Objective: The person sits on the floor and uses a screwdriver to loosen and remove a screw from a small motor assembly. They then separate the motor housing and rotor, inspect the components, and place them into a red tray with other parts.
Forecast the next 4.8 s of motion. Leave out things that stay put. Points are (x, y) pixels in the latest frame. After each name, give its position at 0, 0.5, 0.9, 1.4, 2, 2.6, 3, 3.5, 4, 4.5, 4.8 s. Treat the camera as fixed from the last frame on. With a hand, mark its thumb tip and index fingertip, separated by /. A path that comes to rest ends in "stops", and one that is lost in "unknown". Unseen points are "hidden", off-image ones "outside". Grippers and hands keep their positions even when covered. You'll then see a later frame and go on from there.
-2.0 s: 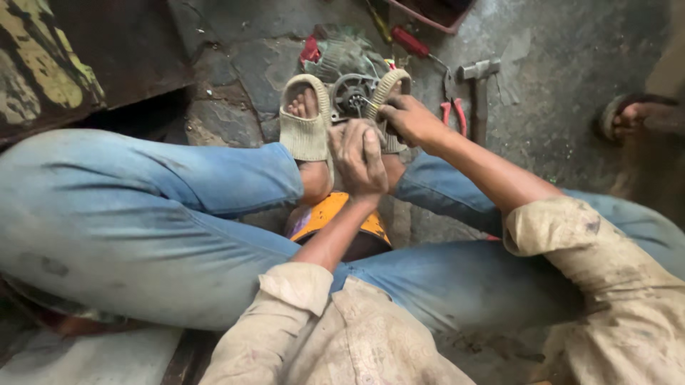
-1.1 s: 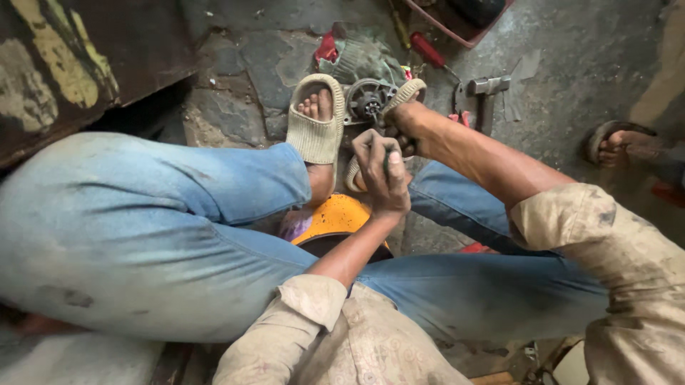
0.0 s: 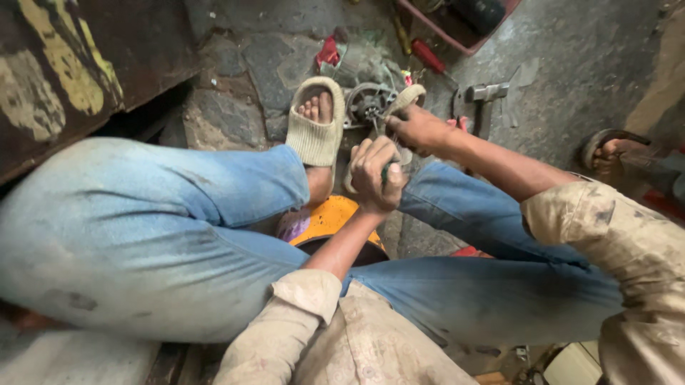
green-handled screwdriver: (379, 141) (380, 135) (381, 130) (380, 131) (383, 130) (387, 129) (385, 126) (383, 126) stops
left hand: (402, 165)/(391, 167) (388, 141)/(390, 146) (406, 151)/(395, 155) (402, 151)/(398, 157) (404, 148)/(407, 153) (415, 148)/(409, 155) (412, 145)/(403, 154) stops
right hand: (388, 120)/(391, 124) (387, 122)/(392, 127) (391, 124)/(387, 127) (387, 119)/(387, 117) (381, 116)/(382, 125) (387, 110)/(391, 116) (386, 113)/(390, 116) (383, 114)/(387, 114) (382, 111)/(385, 110) (386, 117)/(391, 115) (386, 111)/(385, 110)

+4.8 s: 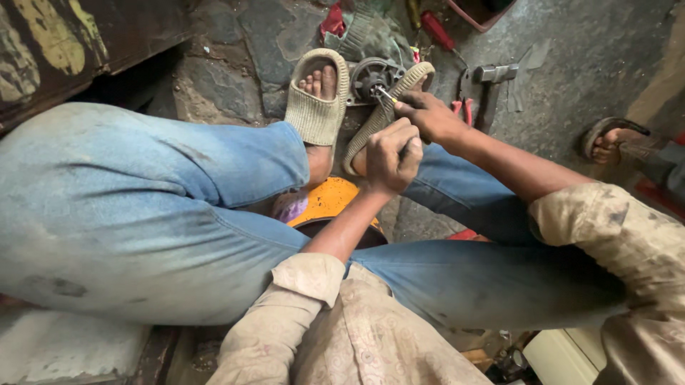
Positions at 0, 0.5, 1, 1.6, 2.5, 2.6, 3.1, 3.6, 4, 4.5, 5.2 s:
green-handled screwdriver: (389, 120) (397, 135) (401, 144) (398, 143) (391, 135) (389, 136) (390, 133) stops
small yellow-handled screwdriver: (395, 102) (431, 130) (432, 143) (438, 145) (437, 123) (425, 115) (390, 112) (389, 102) (390, 101) (391, 99) (409, 106)
left hand: (420, 137)/(412, 145) (432, 135)/(414, 134) (429, 133)/(425, 128) (427, 135)/(424, 129) (422, 136)/(411, 138) (424, 138)/(408, 146) (424, 144)/(409, 152) (421, 142)/(405, 149) (414, 145)/(409, 143) (417, 157)/(404, 158) (416, 155)/(406, 154)
right hand: (395, 104)/(394, 102) (430, 139)/(431, 148) (432, 150)/(435, 161) (427, 155)/(438, 148) (435, 129)/(438, 141) (427, 118)/(427, 135) (401, 126)/(388, 110) (390, 115)/(382, 109) (401, 118)/(391, 107) (388, 99)/(397, 103) (407, 113)/(410, 118)

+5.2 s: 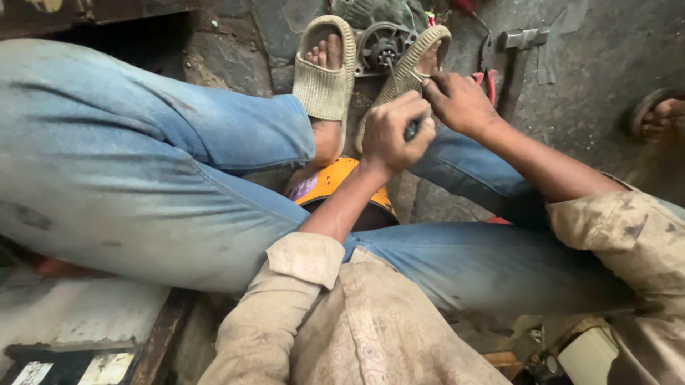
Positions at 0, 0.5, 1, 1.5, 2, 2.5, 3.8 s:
green-handled screwdriver: (400, 96) (391, 86) hidden hidden hidden (374, 80) (390, 95)
small yellow-handled screwdriver: (428, 77) (425, 80) (419, 71) (415, 73) (409, 68) (412, 70) (408, 74)
left hand: (431, 123)/(420, 123) (410, 105)/(402, 111) (373, 47)/(388, 62) (379, 69)/(378, 55) (380, 57)/(388, 41) (353, 63)/(349, 44) (395, 112)/(392, 113)
right hand: (425, 84)/(429, 91) (422, 85)/(429, 77) (414, 80)/(418, 60) (408, 94)/(408, 78) (410, 81)/(423, 73) (413, 82)/(423, 70) (409, 87)/(420, 79)

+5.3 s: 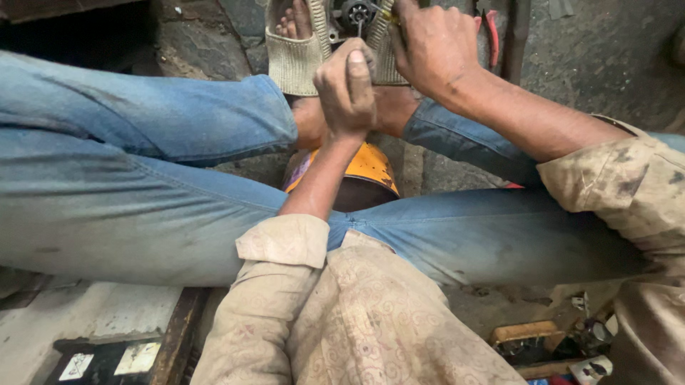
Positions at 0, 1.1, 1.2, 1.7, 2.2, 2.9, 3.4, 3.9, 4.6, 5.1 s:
green-handled screwdriver: (360, 41) (367, 48) (367, 46) (365, 45) (364, 45) (366, 42) (365, 41) (366, 43) (378, 52) (379, 51)
left hand: (354, 51)/(366, 69) (393, 65)/(387, 73) (393, 64)/(388, 72) (392, 63)/(384, 74) (394, 67)/(385, 77) (396, 63)/(387, 72) (398, 61)/(388, 70) (398, 60)/(392, 66) (413, 65)/(410, 72) (414, 76)/(404, 83)
right hand: (393, 28)/(406, 12) (393, 28)/(388, 37) (395, 25)/(394, 42) (389, 31)/(391, 30) (388, 28)/(389, 14) (386, 22)/(394, 25) (393, 26)/(400, 23) (403, 30)/(411, 22) (392, 20)/(402, 18) (396, 24)/(404, 19)

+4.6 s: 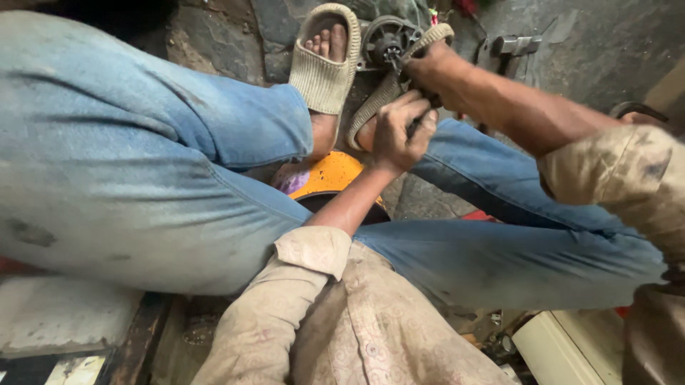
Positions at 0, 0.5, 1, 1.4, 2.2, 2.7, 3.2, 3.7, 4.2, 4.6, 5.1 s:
small yellow-handled screwdriver: (405, 66) (403, 66) (405, 66) (405, 65) (403, 61) (407, 66) (425, 61) (419, 76) (414, 80) (413, 79) (411, 71)
left hand: (434, 112)/(427, 116) (432, 121)/(418, 124) (433, 119)/(421, 122) (429, 120)/(422, 119) (430, 120)/(416, 122) (432, 119)/(420, 122) (439, 122)/(428, 122) (434, 131)/(425, 129) (430, 126)/(417, 124) unknown
right hand: (403, 62)/(410, 61) (406, 66)/(411, 62) (409, 69)/(414, 82) (400, 66)/(401, 78) (401, 68)/(413, 74) (404, 68)/(411, 65) (425, 66)/(423, 83) (419, 79)/(416, 95) (414, 81)/(415, 96) (412, 79)/(412, 94) (411, 75)/(414, 62)

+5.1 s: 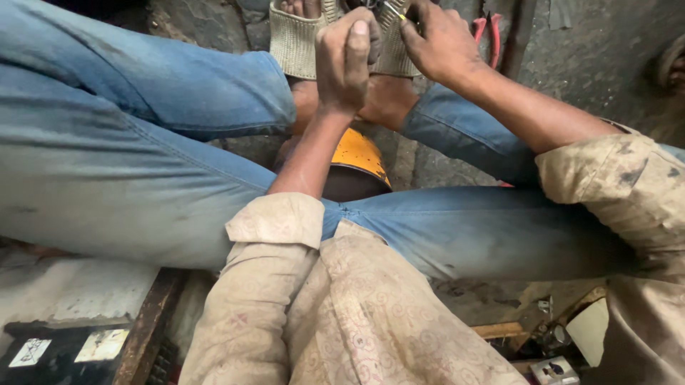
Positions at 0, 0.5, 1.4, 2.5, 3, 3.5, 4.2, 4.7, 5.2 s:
green-handled screwdriver: (372, 33) (366, 26) hidden (372, 28) (353, 20) (348, 39) (375, 27) (386, 42) (378, 32)
left hand: (363, 22)/(368, 46) (362, 38)/(367, 64) outside (377, 52)/(377, 66) (344, 9)/(340, 9) (329, 9)/(354, 44) (376, 42)/(381, 65) (408, 61)/(406, 73) (369, 43)/(397, 69)
right hand: (401, 21)/(407, 8) (398, 32)/(407, 23) (394, 33)/(408, 17) (402, 37)/(410, 19) (402, 39)/(407, 21) (403, 37)/(406, 18) (405, 39)/(413, 22) stops

